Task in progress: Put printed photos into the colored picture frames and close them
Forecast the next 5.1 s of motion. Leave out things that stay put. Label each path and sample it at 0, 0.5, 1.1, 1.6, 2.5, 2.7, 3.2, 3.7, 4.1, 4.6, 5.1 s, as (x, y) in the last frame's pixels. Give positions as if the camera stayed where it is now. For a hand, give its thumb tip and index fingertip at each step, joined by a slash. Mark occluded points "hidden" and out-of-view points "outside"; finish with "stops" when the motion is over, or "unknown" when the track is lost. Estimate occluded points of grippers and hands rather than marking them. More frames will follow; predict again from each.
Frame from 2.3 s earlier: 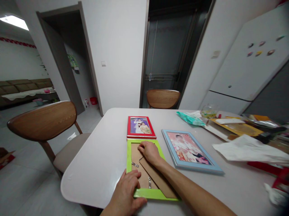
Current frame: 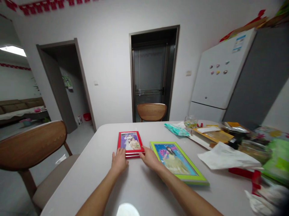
red picture frame: (130, 142) (126, 164) (124, 196) (125, 198) (133, 193) stops
red picture frame: (132, 157) (132, 157) (132, 157) (131, 144) (126, 146) stops
brown backing board with stand: hidden hidden (120, 197) (119, 197) (127, 191) (129, 191) (127, 192) stops
purple wedding photo with cream back: (130, 142) (125, 160) hidden hidden hidden hidden hidden hidden hidden hidden hidden
left hand: (129, 160)/(129, 149) (127, 165)/(124, 155) (111, 190)/(111, 177) (107, 194)/(109, 178) (115, 186)/(115, 172) (115, 186)/(115, 172) (115, 189)/(113, 173) (114, 191)/(114, 173) (115, 190)/(114, 173) (115, 190)/(114, 173) (114, 188)/(113, 173)
right hand: (142, 153)/(141, 147) (135, 165)/(133, 153) outside (135, 160)/(132, 155) (147, 184)/(141, 179) (145, 181)/(141, 179) (124, 185)/(124, 186) (126, 172)/(126, 173) (129, 171)/(126, 167) outside/(128, 214) (138, 197)/(132, 182)

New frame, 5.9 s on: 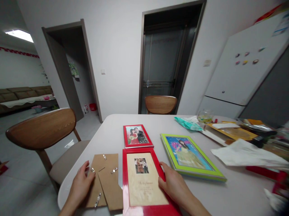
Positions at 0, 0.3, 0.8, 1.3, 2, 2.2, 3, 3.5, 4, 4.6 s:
purple wedding photo with cream back: (144, 178) (147, 178) (141, 169) (123, 177) (123, 177) (121, 172) (149, 175) (148, 177) stops
left hand: (96, 170)/(92, 161) (133, 188)/(129, 168) (145, 196)/(149, 178) (107, 192)/(101, 176) (121, 202)/(124, 176) (124, 199)/(129, 171) (134, 185)/(132, 169) (132, 197)/(137, 180) (141, 205)/(139, 184) outside/(95, 188)
right hand: (164, 177)/(159, 163) (162, 174)/(161, 158) (159, 171)/(159, 157) (165, 177)/(161, 165) (139, 171)/(137, 156) (131, 163)/(132, 145) (157, 167)/(150, 155) (156, 167)/(151, 154) (155, 167)/(154, 164) (110, 204)/(113, 180)

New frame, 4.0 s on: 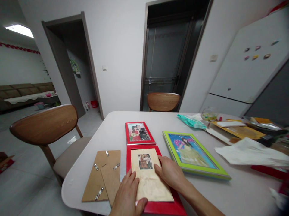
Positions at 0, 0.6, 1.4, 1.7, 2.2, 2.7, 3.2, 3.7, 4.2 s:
brown backing board with stand: (103, 174) (103, 176) (145, 177) (148, 173) (148, 172) (146, 171) (148, 171) (147, 171) (145, 171)
left hand: (143, 200)/(140, 180) (96, 212)/(98, 183) (138, 204)/(138, 180) (136, 194)/(138, 178) (146, 214)/(142, 196) (145, 211)/(140, 201) (141, 211)/(139, 201) (137, 209)/(137, 200) (138, 211)/(136, 199)
right hand: (157, 163)/(156, 160) (112, 199)/(115, 176) (162, 197)/(155, 182) (161, 192)/(154, 180) (156, 198)/(148, 188) (154, 207)/(146, 199) (157, 168)/(154, 164) (148, 171)/(143, 165) (135, 163)/(134, 167)

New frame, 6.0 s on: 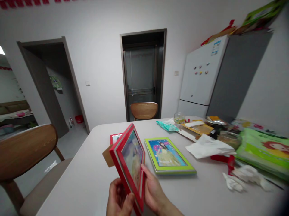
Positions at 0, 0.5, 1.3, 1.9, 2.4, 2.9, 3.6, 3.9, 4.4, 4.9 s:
red picture frame: (129, 168) (172, 152) (164, 148) (160, 146) stops
red picture frame: (116, 138) (116, 138) (116, 138) (122, 151) (126, 179) (111, 173) (122, 175) (122, 176) (124, 176) (124, 177)
brown backing board with stand: hidden hidden hidden hidden hidden (117, 175) (123, 174) stops
purple wedding photo with cream back: (133, 163) (172, 151) (164, 148) (160, 145) stops
photo of couple in red dress and dark suit: (122, 144) (122, 144) (122, 144) (122, 152) (127, 181) hidden hidden hidden hidden hidden
right hand: (141, 164)/(131, 166) (177, 143)/(174, 144) (178, 152)/(175, 149) (163, 169)/(157, 161) (142, 179)/(140, 167) (128, 175)/(125, 163) (131, 188)/(124, 181) (127, 192)/(121, 192) (115, 173)/(114, 174) (121, 161)/(120, 160)

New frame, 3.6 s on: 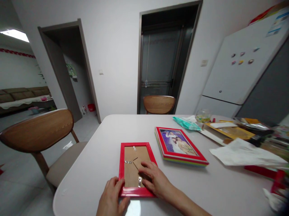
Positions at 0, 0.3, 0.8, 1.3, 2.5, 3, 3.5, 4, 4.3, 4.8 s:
red picture frame: (138, 167) (138, 168) (139, 168) (138, 169) (140, 169) (144, 171) stops
brown backing board with stand: (137, 166) (136, 165) (136, 164) (136, 164) (138, 166) (137, 168) (104, 172) (99, 170) (107, 159) (100, 174)
white paper sheet: hidden hidden hidden hidden hidden hidden (124, 167) (118, 168) (128, 168) (143, 168)
left hand: (125, 196)/(125, 180) (132, 199)/(132, 185) (130, 199)/(130, 191) unknown
right hand: (146, 180)/(138, 172) (141, 184)/(135, 183) (128, 163)/(127, 164) (135, 152)/(133, 150) (145, 175)/(143, 166) (148, 172)/(143, 161) (155, 169)/(154, 160) (157, 167)/(155, 158) (134, 164)/(128, 159) (153, 163)/(151, 151)

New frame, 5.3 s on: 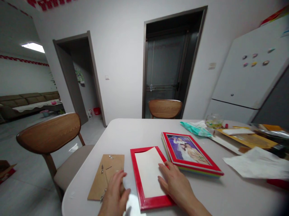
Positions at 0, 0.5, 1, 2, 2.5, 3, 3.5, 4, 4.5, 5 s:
brown backing board with stand: (107, 176) (107, 176) (107, 176) (107, 176) (107, 176) (107, 176) (107, 176) (107, 176) (101, 180) (92, 184)
photo of couple in red dress and dark suit: hidden hidden (134, 162) (130, 176) (122, 154) (154, 177) (150, 175) (149, 176) stops
white paper sheet: (151, 172) (152, 175) (134, 162) (127, 157) (123, 154) (154, 177) (150, 175) (149, 176) stops
left hand: (125, 189)/(125, 174) (145, 199)/(146, 195) (133, 183)/(132, 164) (124, 205)/(129, 179) (120, 165)/(121, 159) (136, 192)/(135, 177) (138, 200)/(141, 185) (137, 197)/(142, 188) (107, 194)/(108, 179) (92, 202)/(93, 187)
right hand: (162, 176)/(160, 166) (169, 177)/(164, 167) (160, 175)/(157, 173) (143, 171)/(142, 157) (140, 158)/(138, 152) (162, 167)/(155, 158) (157, 164)/(151, 158) (157, 172)/(156, 160) (129, 198)/(126, 185) (108, 195)/(107, 174)

